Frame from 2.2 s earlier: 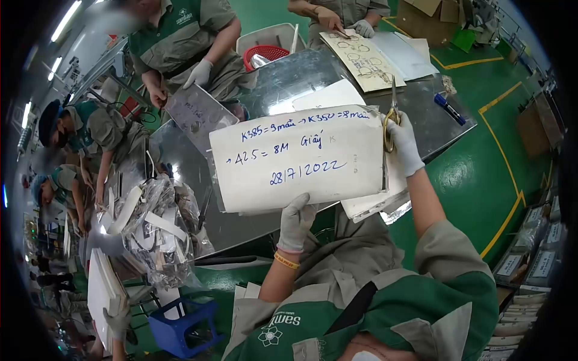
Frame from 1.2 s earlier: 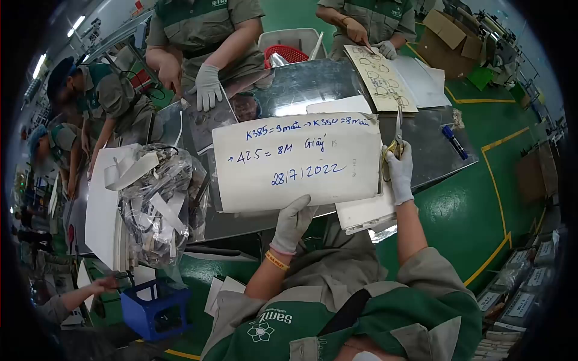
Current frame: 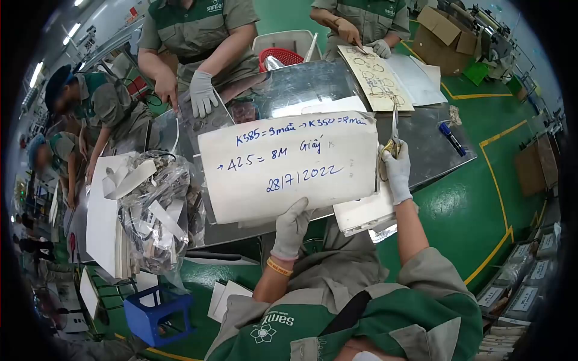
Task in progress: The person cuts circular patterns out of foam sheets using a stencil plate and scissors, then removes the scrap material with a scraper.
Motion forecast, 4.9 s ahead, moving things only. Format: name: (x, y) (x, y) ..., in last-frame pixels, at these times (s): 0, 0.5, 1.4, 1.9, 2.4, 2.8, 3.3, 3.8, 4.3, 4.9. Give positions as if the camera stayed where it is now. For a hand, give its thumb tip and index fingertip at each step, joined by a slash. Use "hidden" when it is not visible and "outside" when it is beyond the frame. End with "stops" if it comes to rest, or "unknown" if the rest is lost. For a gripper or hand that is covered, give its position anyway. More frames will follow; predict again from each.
metal stencil plate in white paper cover: (287, 168) (262, 159) (354, 182) (324, 179) (320, 181) (317, 181) (315, 183) (315, 181) (315, 181) (308, 182)
gold-handled scissors: (394, 135) (402, 149) (422, 190) (396, 181) (416, 174) (415, 172) (411, 173) (411, 174) (411, 174) (403, 189)
left hand: (303, 200)/(302, 181) (291, 187)/(283, 170) (311, 174)/(312, 150) (309, 202)/(294, 156) (265, 206)/(261, 173) (260, 197)/(260, 179) (259, 196)/(259, 180) (257, 195)/(253, 182) (260, 198)/(256, 181) (260, 200)/(254, 180)
right hand: (383, 150)/(393, 143) (395, 145)/(403, 142) (400, 191)/(407, 188) (367, 188)/(378, 180) (395, 183)/(403, 176) (396, 181)/(399, 174) (395, 179)/(394, 174) (393, 179)/(396, 175) (393, 179)/(397, 175) (385, 181)/(391, 179)

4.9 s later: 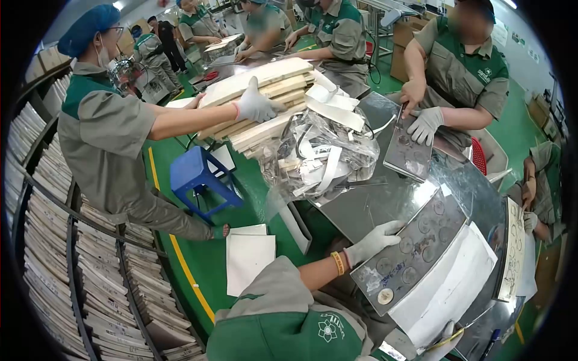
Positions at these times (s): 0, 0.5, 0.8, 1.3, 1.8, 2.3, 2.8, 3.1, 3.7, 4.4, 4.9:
metal stencil plate in white paper cover: (430, 267) (430, 267) (430, 266) (430, 266) (430, 267) (430, 267) (429, 268) (431, 267) (462, 287) (450, 281) (453, 250)
gold-handled scissors: (452, 337) (452, 334) (453, 333) (454, 331) (454, 331) (455, 330) (454, 331) (454, 330) (473, 335) (453, 308) (395, 290)
left hand: (400, 241)/(408, 224) (401, 240)/(408, 225) (400, 232)/(407, 226) (404, 232)/(410, 226) (403, 233)/(413, 225) (402, 233)/(413, 225) (402, 233)/(413, 226) (413, 234)/(423, 229) (457, 292)/(467, 259) (443, 285)/(449, 274) (394, 252)/(418, 245)
right hand: (454, 321)/(454, 323) (453, 321)/(457, 321) (454, 321)/(457, 321) (454, 320)/(456, 321) (454, 319)/(458, 320) (454, 320)/(458, 320) (453, 320)/(458, 321) (453, 321)/(458, 320) (459, 327)/(469, 327) (441, 315)/(451, 316) (396, 288)/(414, 283)

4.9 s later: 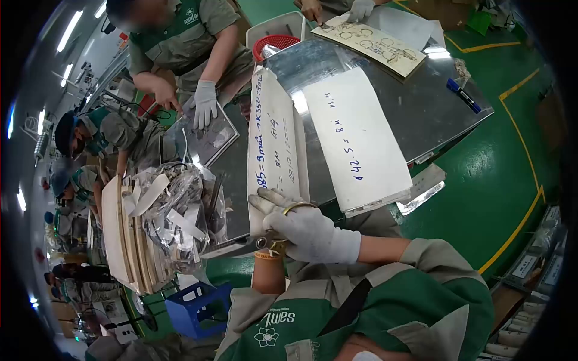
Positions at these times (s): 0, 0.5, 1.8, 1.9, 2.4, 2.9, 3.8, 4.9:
metal stencil plate in white paper cover: (278, 149) (278, 156) (284, 161) (285, 160) (316, 149) (322, 150) (318, 144) (318, 151)
gold-handled scissors: (271, 242) (282, 259) (285, 258) (285, 257) (375, 219) (387, 187) (374, 175) (441, 129)
white paper folder marked Ø42.5: (358, 140) (358, 140) (358, 140) (358, 140) (358, 140) (358, 140) (358, 140) (384, 126)
left hand: (253, 215)/(257, 187) (261, 226)/(258, 189) (298, 261)/(278, 214) (302, 261)/(280, 213) (339, 228)/(325, 197) (332, 214)/(340, 190) (327, 222)/(303, 191) (323, 215)/(302, 188)
right hand: (277, 235)/(271, 222) (280, 251)/(289, 241) (290, 248)/(294, 236) (291, 249)/(295, 236) (350, 215)/(365, 207) (368, 196)/(378, 188) (363, 185)/(370, 173) (434, 143)/(442, 129)

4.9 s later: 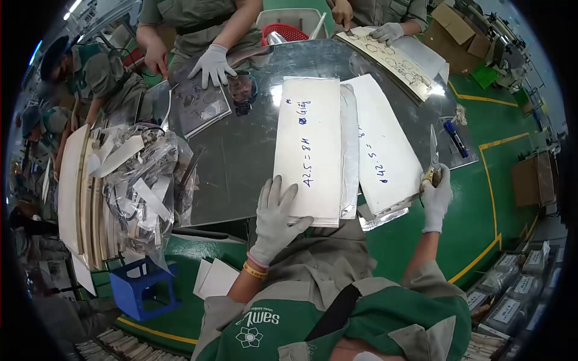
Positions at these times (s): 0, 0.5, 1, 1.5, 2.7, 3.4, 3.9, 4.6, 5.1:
metal stencil plate in white paper cover: (312, 152) (314, 150) (317, 146) (312, 144) (312, 144) (312, 144) (312, 144) (308, 146) (281, 142)
gold-handled scissors: (434, 164) (414, 139) (392, 139) (363, 138) hidden hidden hidden (148, 116) (148, 116)
white paper folder marked Ø42.5: (384, 146) (373, 127) stops
left hand: (309, 219)/(294, 187) (310, 217)/(294, 187) (305, 218)/(288, 188) (325, 224)/(278, 176) (147, 99)/(130, 113) (141, 82)/(133, 93) (294, 216)/(279, 191) (313, 229)/(282, 179) (234, 207)/(236, 195)
right hand: (424, 175)/(435, 164) (418, 153)/(423, 139) (412, 148)/(419, 131) (348, 166)/(342, 142) (299, 163)/(296, 155) (307, 166)/(303, 161) (329, 179)/(333, 161) (314, 198)/(323, 164) (296, 201)/(294, 178)

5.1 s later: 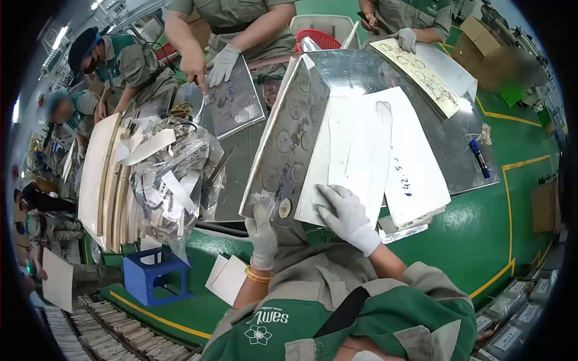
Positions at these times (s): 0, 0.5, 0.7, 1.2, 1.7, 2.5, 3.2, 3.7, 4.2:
metal stencil plate in white paper cover: (312, 149) (338, 159) (338, 157) (335, 159) (346, 164) (348, 160) stops
flat dark metal scraper: (218, 169) (218, 169) (218, 169) (225, 165) (252, 157) (317, 116) stops
small piece of white tape: (308, 61) (308, 61) (308, 61) (308, 61) (308, 61) (289, 104) stops
left hand: (260, 207)/(264, 196) (303, 228)/(309, 232) (310, 238)/(309, 244) (230, 176)/(220, 166) (250, 164)/(244, 162) (289, 102)/(289, 98) (275, 88)/(269, 92) (291, 110)/(289, 104) (285, 105)/(283, 101)
right hand: (322, 207)/(321, 185) (362, 190)/(363, 180) (341, 183)/(342, 166) (312, 170)/(307, 152) (331, 162)/(326, 150) (318, 128)/(322, 129) stops

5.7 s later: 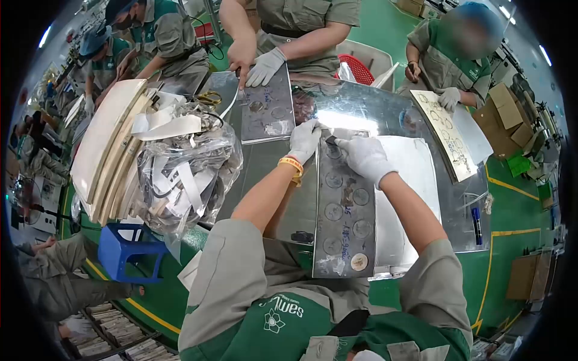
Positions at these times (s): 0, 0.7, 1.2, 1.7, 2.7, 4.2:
flat dark metal scraper: (335, 143) (336, 136) (346, 137) (347, 131) stops
left hand: (317, 128)/(319, 126) (323, 134)/(322, 128) (335, 131)/(332, 130) (326, 133)/(326, 126) (168, 140)/(164, 137) (146, 137)/(143, 143)
right hand: (345, 147)/(343, 147) (341, 144)/(342, 136) (350, 140)/(348, 135) (353, 140)/(351, 137) (354, 140)/(354, 134) (353, 142)/(356, 135)

